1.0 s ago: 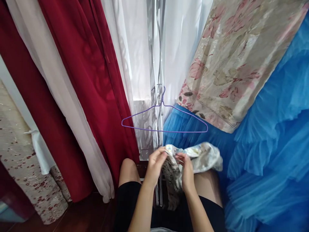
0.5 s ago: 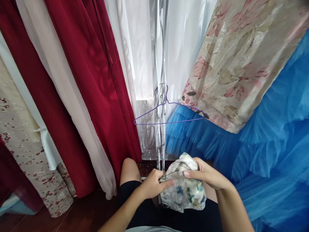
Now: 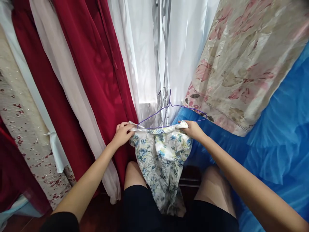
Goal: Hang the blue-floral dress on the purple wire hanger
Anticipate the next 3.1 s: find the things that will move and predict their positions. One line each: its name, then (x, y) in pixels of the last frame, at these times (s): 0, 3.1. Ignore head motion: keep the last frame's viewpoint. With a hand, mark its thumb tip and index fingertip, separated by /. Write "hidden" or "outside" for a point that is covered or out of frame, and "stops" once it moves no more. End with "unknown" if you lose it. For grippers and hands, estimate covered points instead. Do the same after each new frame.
blue-floral white dress: (162, 158) (168, 155)
left hand: (134, 131)/(137, 128) (136, 119)/(136, 119)

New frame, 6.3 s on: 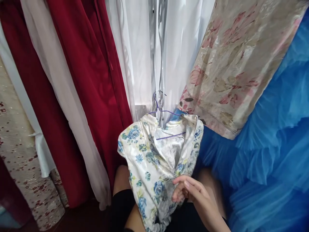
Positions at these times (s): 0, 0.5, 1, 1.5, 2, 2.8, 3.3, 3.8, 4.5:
blue-floral white dress: hidden (155, 159) (156, 160) (156, 163) (160, 152) (160, 151) (154, 154) (162, 158) (168, 187)
right hand: (183, 179)/(173, 184) (157, 162)/(158, 170) (159, 164)/(160, 170) (166, 168)/(168, 176) (162, 164)/(165, 170) (162, 123)/(161, 125) (155, 134)/(159, 138) (166, 147)/(165, 150) (167, 173)/(159, 170)

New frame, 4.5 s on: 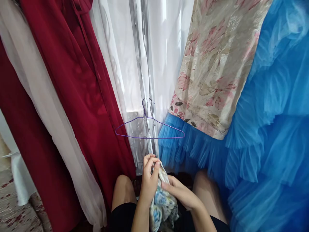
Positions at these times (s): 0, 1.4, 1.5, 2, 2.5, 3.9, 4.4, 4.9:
blue-floral white dress: (163, 200) (147, 160) (147, 161) (153, 166) (162, 164) (153, 161) (156, 164) (160, 166)
purple wire hanger: (149, 126) (149, 126) (149, 126) (143, 121) (148, 118) (162, 117) (156, 126) (156, 126)
left hand: (159, 162)/(161, 165) (111, 134)/(112, 131) (117, 127)/(118, 124) (132, 126)/(125, 131) (138, 125)/(132, 133) (115, 145)/(128, 143) unknown
right hand: (160, 184)/(153, 182) (160, 126)/(160, 128) (161, 125)/(161, 129) (179, 125)/(181, 129) (182, 113)/(181, 116) (187, 132)/(188, 125) (195, 151)/(197, 144) (158, 170)/(160, 182)

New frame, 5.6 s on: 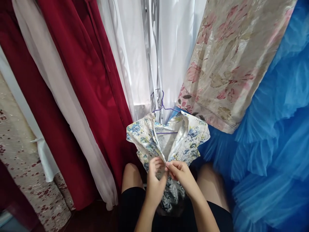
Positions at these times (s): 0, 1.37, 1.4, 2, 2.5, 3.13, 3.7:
blue-floral white dress: (168, 153) (161, 153) (160, 154) (163, 150) (186, 165) (180, 190) (172, 176)
left hand: (162, 169)/(157, 161) (156, 117)/(156, 120) (157, 119)/(157, 121) (122, 124)/(124, 124) (160, 151)/(160, 152) (165, 158)/(169, 155) (132, 160)/(132, 160)
right hand: (165, 162)/(166, 173) (169, 130)/(165, 136) (169, 128)/(165, 133) (162, 138)/(164, 145) (200, 157)/(202, 163) (176, 182)/(166, 171) (189, 158)/(194, 158)

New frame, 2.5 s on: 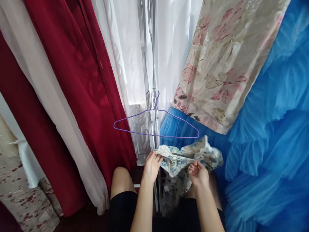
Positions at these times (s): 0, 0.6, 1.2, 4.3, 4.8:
blue-floral white dress: (181, 164) (175, 192) (168, 177) hidden hidden
left hand: (155, 151)/(155, 152) (160, 159)/(164, 156) (126, 162)/(126, 161) unknown
right hand: (195, 157)/(197, 163) (171, 184)/(161, 172) (184, 159)/(189, 158) (220, 209)/(188, 186) (201, 189)/(187, 189)

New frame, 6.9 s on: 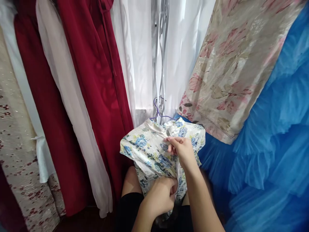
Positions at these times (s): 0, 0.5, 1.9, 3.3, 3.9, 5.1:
blue-floral white dress: (162, 158) (160, 159) (167, 161) (181, 176) (162, 166) (165, 157)
left hand: (172, 199)/(175, 198) (169, 192)/(173, 193) unknown
right hand: (167, 138)/(165, 143) (166, 138)/(162, 142) (177, 158)/(180, 161) (200, 140)/(200, 146) (170, 122)/(175, 128) (190, 114)/(190, 116)

